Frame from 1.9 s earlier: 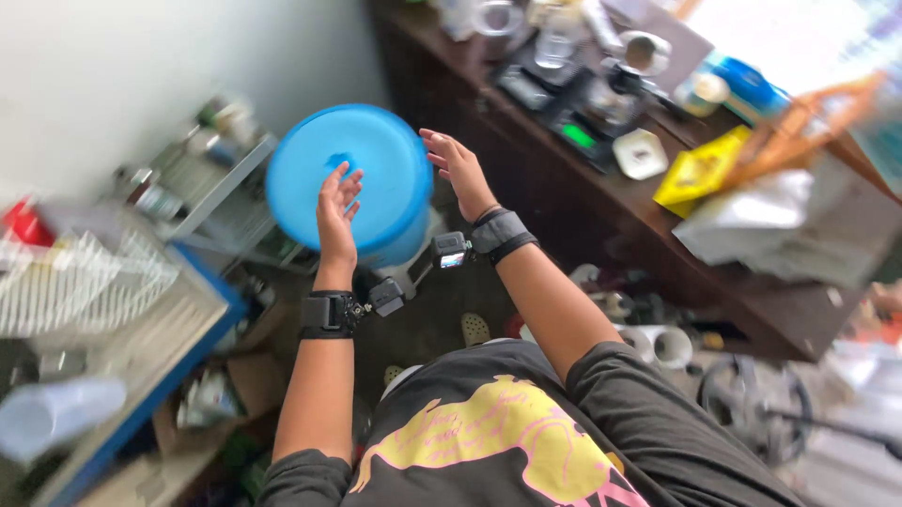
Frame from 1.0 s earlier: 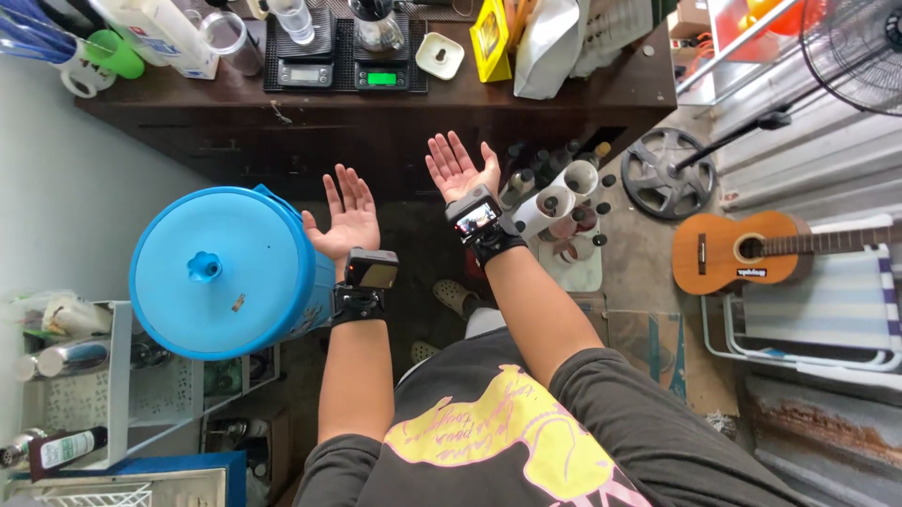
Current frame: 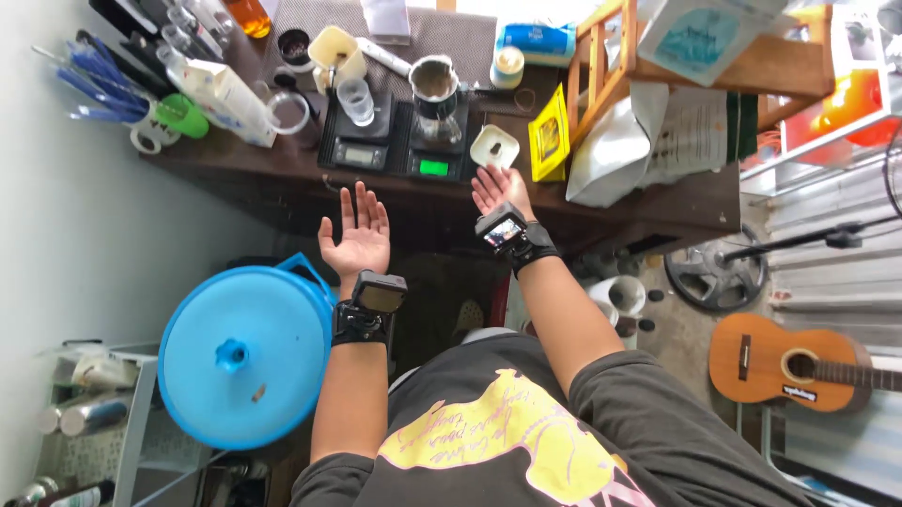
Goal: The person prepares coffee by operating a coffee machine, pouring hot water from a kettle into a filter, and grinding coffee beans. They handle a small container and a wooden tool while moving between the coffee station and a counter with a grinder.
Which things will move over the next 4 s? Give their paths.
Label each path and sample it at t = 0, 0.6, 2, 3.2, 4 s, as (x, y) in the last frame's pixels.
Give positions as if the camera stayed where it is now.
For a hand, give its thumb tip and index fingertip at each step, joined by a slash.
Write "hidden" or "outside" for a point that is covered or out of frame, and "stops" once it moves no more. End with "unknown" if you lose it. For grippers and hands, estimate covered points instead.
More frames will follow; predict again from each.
white square lid with a hole: (493, 146) (493, 146) (493, 146) (497, 151) (512, 148)
thin dark wooden brush: (331, 79) (331, 79) (330, 78) (265, 36) (402, 83)
left hand: (323, 217)/(342, 188) (348, 185)/(363, 167) (324, 81)/(311, 60) (260, 39)/(253, 32) (395, 105)/(390, 99)
right hand: (508, 165)/(489, 160) (505, 158)/(497, 161) (520, 140)/(523, 140) (512, 158)/(521, 149) (531, 158)/(535, 158)

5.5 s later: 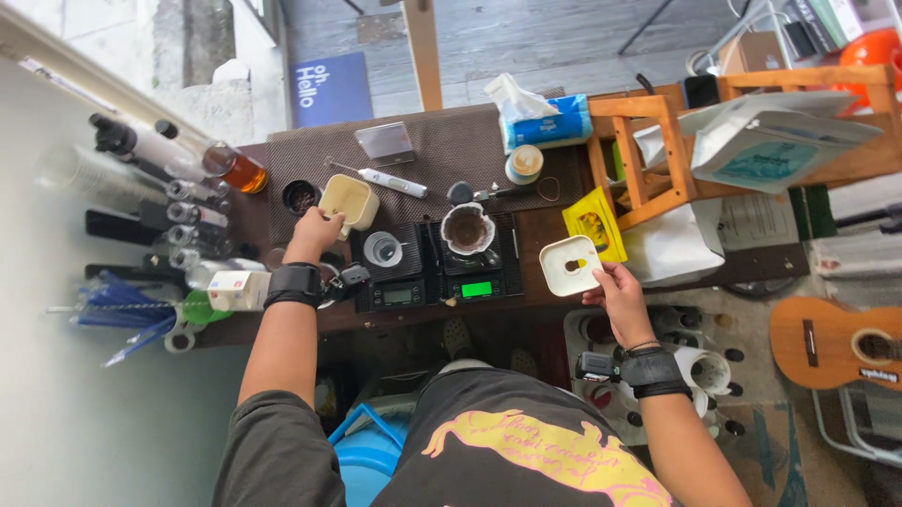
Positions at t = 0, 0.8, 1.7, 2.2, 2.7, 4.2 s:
white square lid with a hole: (571, 265) (592, 267) (598, 271) (583, 324) (585, 403) outside
cream square grounds container with handle: (348, 203) (346, 201) (364, 240) (508, 331) (531, 392) outside
left hand: (343, 212)/(325, 211) (331, 205)/(315, 206) (325, 246)/(320, 256) (481, 329)/(473, 334) (517, 383)/(510, 390) outside
right hand: (598, 272)/(592, 267) (615, 281)/(611, 275) (619, 274)/(612, 261) (590, 368)/(581, 312) (588, 451)/(570, 414) outside

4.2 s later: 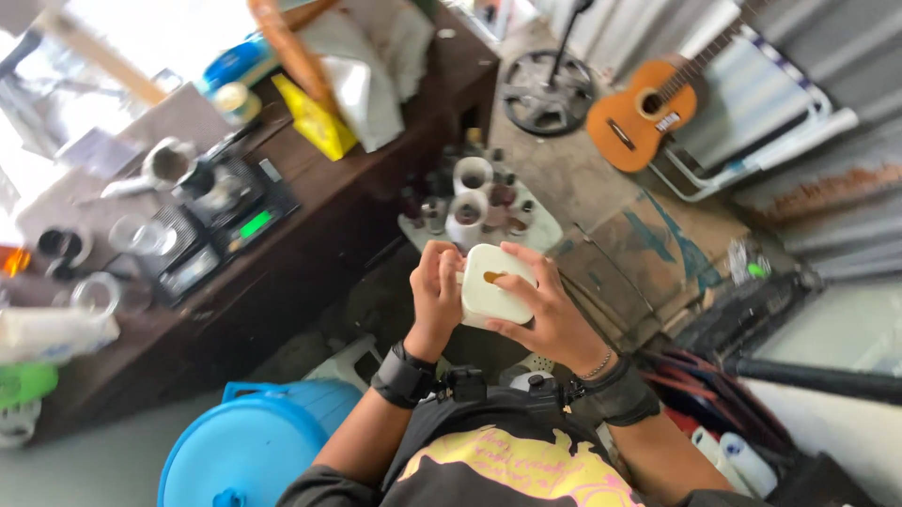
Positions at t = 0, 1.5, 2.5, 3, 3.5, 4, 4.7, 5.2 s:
white square lid with a hole: (496, 283) (810, 423) (767, 476) (789, 470) (818, 504) outside outside hidden
cream square grounds container with handle: (485, 300) (802, 397) (758, 457) (782, 456) (807, 491) (797, 504) outside hidden
left hand: (449, 253)/(458, 259) (786, 383)/(804, 381) (762, 439)/(758, 442) (780, 435)/(779, 435) (820, 474)/(812, 468) (807, 495)/(805, 493) outside outside
right hand: (490, 328)/(495, 283) (825, 409)/(818, 445) (808, 495)/(779, 501) outside/(813, 504) outside outside outside outside

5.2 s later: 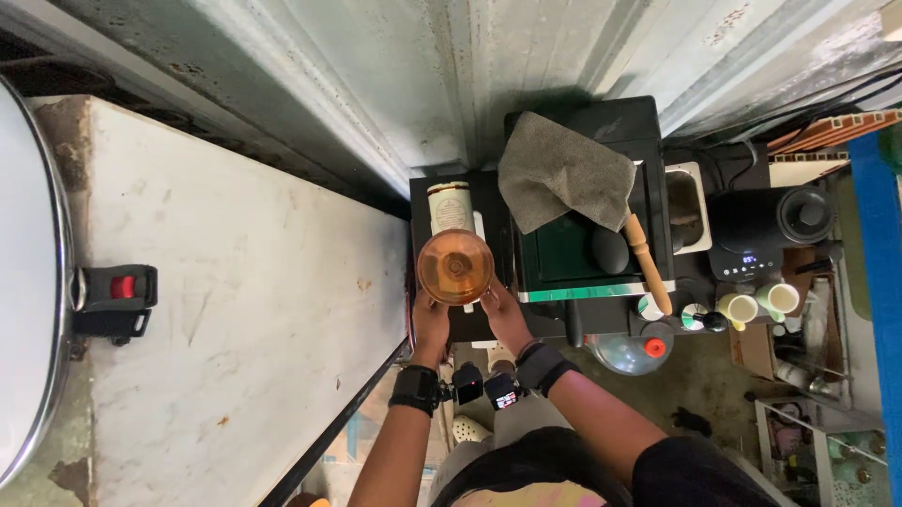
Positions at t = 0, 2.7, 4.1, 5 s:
left hand: (447, 292)/(446, 287) outside outside (576, 391)/(583, 394)
right hand: (481, 295)/(484, 266) outside outside outside

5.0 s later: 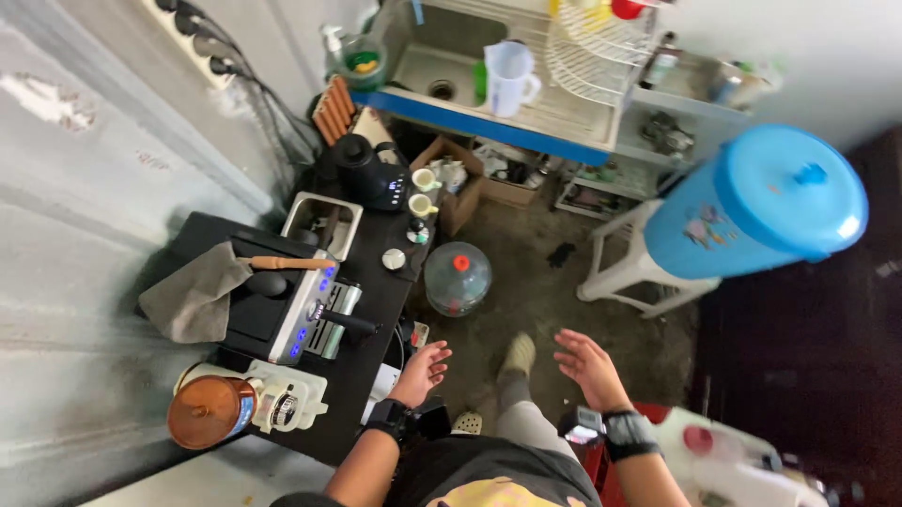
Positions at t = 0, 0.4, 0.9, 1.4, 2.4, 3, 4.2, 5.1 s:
black gooseneck kettle: (359, 165) (359, 165) (359, 165) (355, 164) (619, 236) (817, 307) outside outside
left hand: (434, 348)/(442, 343) (409, 293)/(416, 288) (385, 295)/(390, 285) (382, 320)/(384, 311) (464, 262)/(473, 257) (624, 227)/(635, 227) outside outside
right hand: (580, 344)/(566, 333) (498, 207)/(487, 208) (388, 151)/(390, 152) (371, 159)/(387, 167) (650, 261)/(649, 286) (840, 348)/(823, 368) outside outside

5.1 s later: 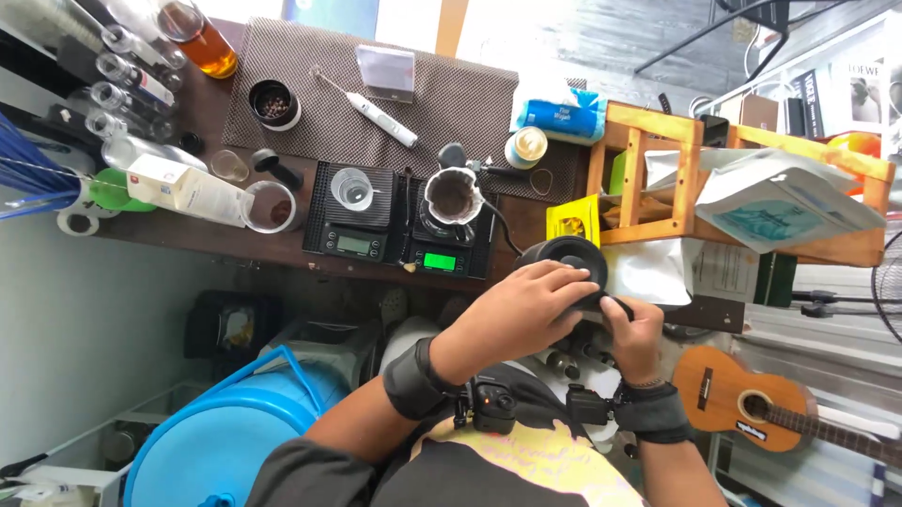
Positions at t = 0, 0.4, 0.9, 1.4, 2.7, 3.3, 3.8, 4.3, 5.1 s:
black gooseneck kettle: (564, 275) (558, 269) (544, 277) (535, 272) (550, 288) (531, 285) (525, 266) (535, 258) (547, 288)
left hand: (574, 320)/(592, 288) (569, 309)/(584, 280) (556, 322)/(566, 295) (547, 320)/(562, 286) (567, 333)/(579, 307) (551, 324)/(558, 299) (546, 309)/(554, 280) (560, 309)/(564, 284) (569, 341)/(570, 317)
right hand: (605, 299)/(610, 321) (610, 305)/(609, 331) (600, 311)/(597, 334) (580, 304)/(583, 322) (593, 322)/(595, 342) (576, 318)/(580, 332) (574, 298)/(576, 319) (580, 292)/(588, 318) (597, 326)/(604, 355)

